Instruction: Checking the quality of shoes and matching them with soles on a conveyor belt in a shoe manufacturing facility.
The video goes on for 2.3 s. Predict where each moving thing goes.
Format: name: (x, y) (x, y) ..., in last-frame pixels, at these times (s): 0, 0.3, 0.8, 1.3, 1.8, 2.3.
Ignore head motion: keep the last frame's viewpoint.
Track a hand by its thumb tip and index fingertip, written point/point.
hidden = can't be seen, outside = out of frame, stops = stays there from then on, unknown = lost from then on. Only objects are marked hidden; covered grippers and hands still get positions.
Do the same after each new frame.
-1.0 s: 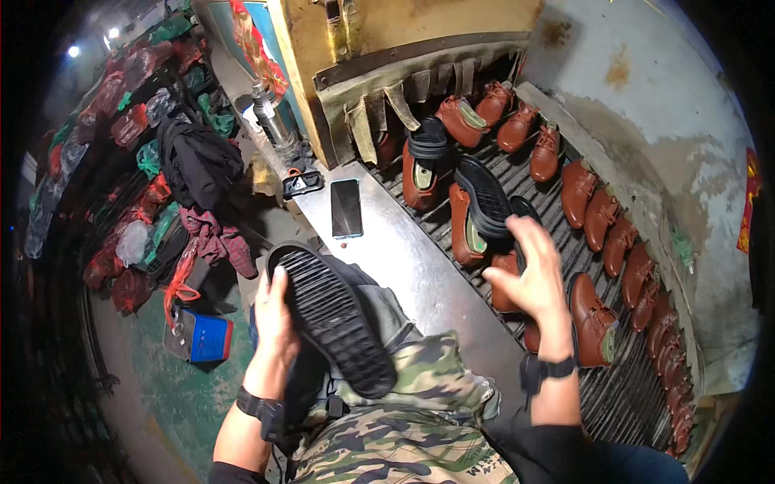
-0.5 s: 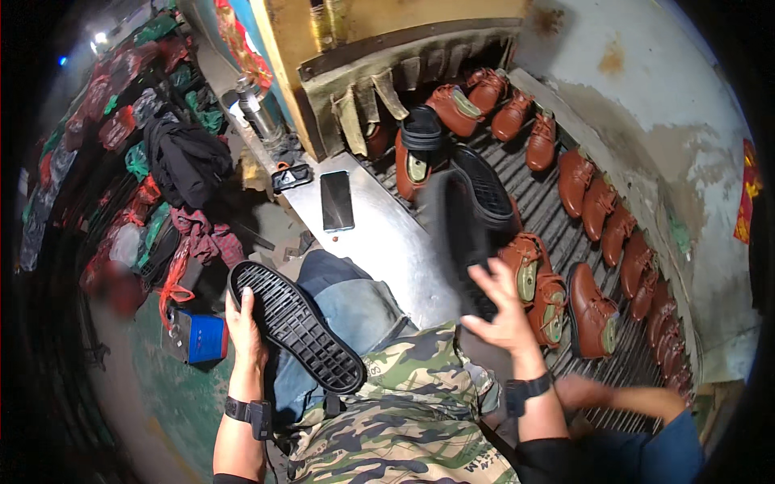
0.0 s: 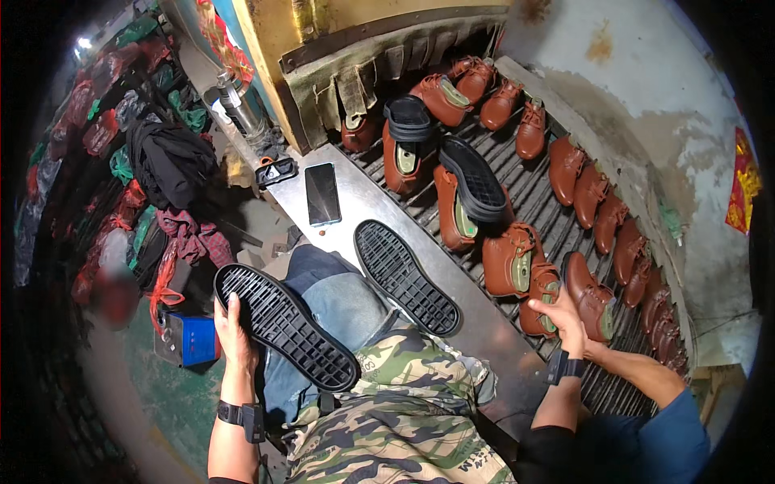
black rubber sole: (287, 327) (282, 332) (221, 293) (244, 284) (250, 286) (263, 287)
brown leather shoe upper: (540, 301) (553, 283) (429, 276) (337, 322) (291, 345) (278, 362)
left hand: (231, 293)/(232, 281) (221, 302)/(223, 282) (192, 328)/(231, 210) (193, 261)/(271, 210) (219, 256)/(279, 217) (302, 339)/(260, 263)
right hand: (535, 295)/(556, 274) (566, 298)/(567, 286) (463, 313)/(430, 261) (377, 404)/(374, 318) (369, 405)/(355, 317) (385, 351)/(344, 250)

